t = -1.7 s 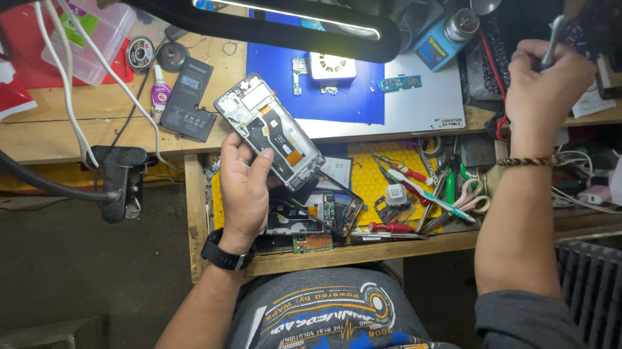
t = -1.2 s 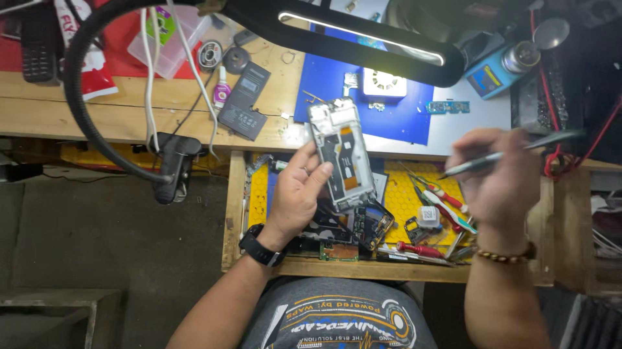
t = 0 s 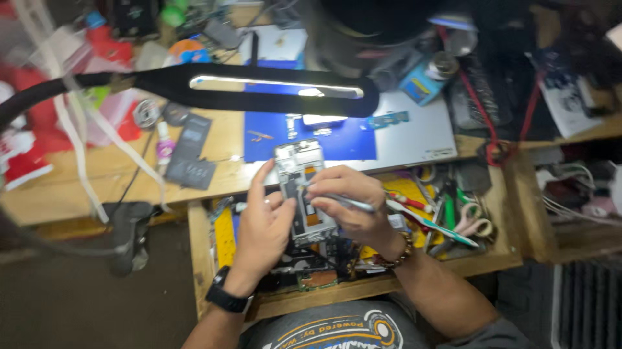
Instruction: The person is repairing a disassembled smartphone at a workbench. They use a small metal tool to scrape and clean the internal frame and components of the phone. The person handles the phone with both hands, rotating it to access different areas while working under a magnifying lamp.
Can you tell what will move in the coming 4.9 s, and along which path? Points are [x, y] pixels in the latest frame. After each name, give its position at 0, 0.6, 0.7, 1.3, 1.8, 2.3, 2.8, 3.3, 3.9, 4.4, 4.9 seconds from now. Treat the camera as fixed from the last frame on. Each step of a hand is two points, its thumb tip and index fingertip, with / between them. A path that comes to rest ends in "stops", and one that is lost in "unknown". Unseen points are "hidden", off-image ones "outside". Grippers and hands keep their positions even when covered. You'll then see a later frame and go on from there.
silver metal scraping knife: [337, 198] [344, 191] stops
left hand: [292, 200]/[272, 160] [301, 198]/[274, 147] [301, 197]/[275, 147] [298, 201]/[274, 152] stops
right hand: [318, 198]/[315, 187] [328, 195]/[328, 181] [329, 192]/[327, 180] stops

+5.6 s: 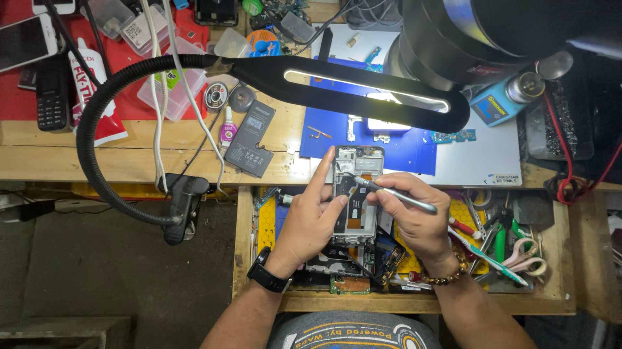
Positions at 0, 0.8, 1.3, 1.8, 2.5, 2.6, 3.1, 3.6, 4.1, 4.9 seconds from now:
silver metal scraping knife: [397, 194] [397, 194] [398, 194] [398, 195] [469, 191] [572, 181] [563, 124] [566, 125] [563, 126] [395, 193]
right hand: [381, 194]/[378, 181] [382, 193]/[378, 180] [382, 194]/[378, 181] [381, 194]/[378, 182] [458, 182]/[455, 171] [532, 152]/[529, 144] [549, 106]/[546, 109] [548, 106]/[546, 110] [550, 108]/[547, 111] [374, 186]/[373, 176]

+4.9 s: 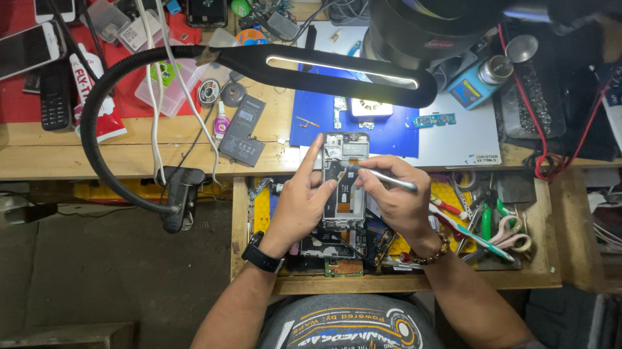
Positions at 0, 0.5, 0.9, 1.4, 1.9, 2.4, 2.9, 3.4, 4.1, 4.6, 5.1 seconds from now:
silver metal scraping knife: [384, 178] [379, 180] [377, 185] [377, 185] [379, 185] [552, 108] [545, 106] [548, 113] [380, 179] stops
right hand: [364, 172]/[362, 163] [360, 177]/[362, 167] [358, 181]/[359, 169] [359, 182]/[360, 169] [362, 181]/[362, 169] [539, 92]/[541, 95] [532, 94]/[534, 94] [531, 95]/[533, 100] [362, 177]/[362, 167] stops

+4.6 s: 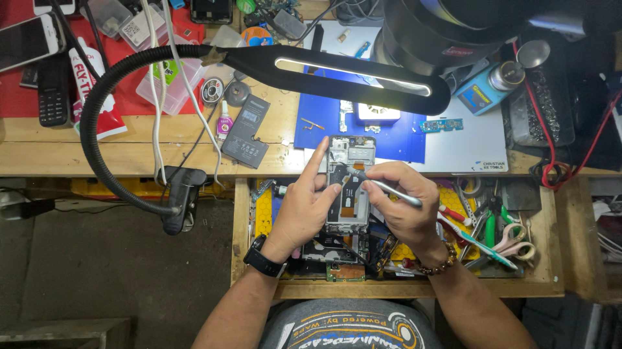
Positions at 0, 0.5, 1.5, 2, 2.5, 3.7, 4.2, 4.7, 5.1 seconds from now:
silver metal scraping knife: [385, 186] [386, 183] [389, 177] [388, 181] [384, 195] [376, 209] [375, 207] [375, 206] [375, 201]
right hand: [367, 184]/[369, 173] [369, 183]/[369, 171] [379, 176]/[374, 165] [376, 180]/[372, 168] [370, 191]/[370, 181] [353, 203]/[359, 187] unknown

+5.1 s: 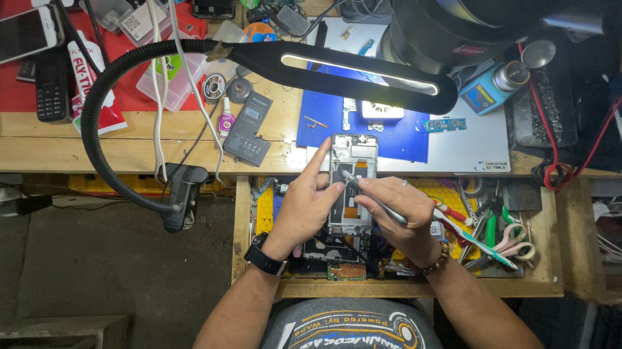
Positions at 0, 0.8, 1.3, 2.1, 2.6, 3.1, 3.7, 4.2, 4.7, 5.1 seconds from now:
silver metal scraping knife: [376, 200] [418, 190] [567, 114] [600, 150] outside outside outside outside outside outside
right hand: [357, 199]/[361, 182] [406, 178]/[411, 171] [553, 99]/[557, 97] [614, 134]/[595, 132] outside outside outside outside outside outside

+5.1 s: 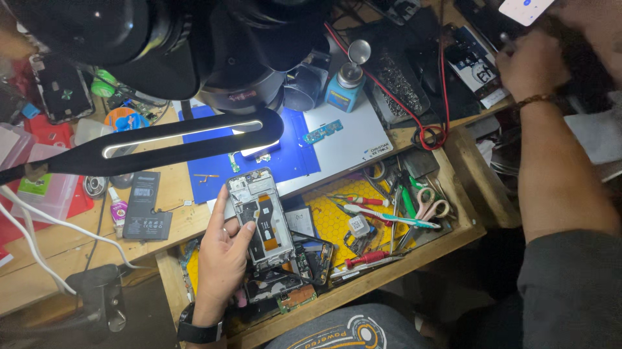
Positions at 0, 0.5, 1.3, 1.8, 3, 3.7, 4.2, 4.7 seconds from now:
silver metal scraping knife: [506, 41] hidden hidden hidden hidden [475, 182] [299, 188] [285, 204]
left hand: [251, 224]/[224, 187] [251, 225]/[224, 187] [251, 224]/[224, 187] [251, 224]/[224, 186] [250, 225]/[223, 187] [249, 228]/[221, 189] [246, 234]/[217, 196] [244, 234]/[215, 195]
right hand: [504, 56]/[513, 50] [504, 63]/[512, 61] [503, 62]/[526, 37] [516, 70]/[536, 49] [571, 43]/[568, 38] [483, 149]/[449, 167] [288, 189]/[279, 191] [268, 209]/[265, 202]

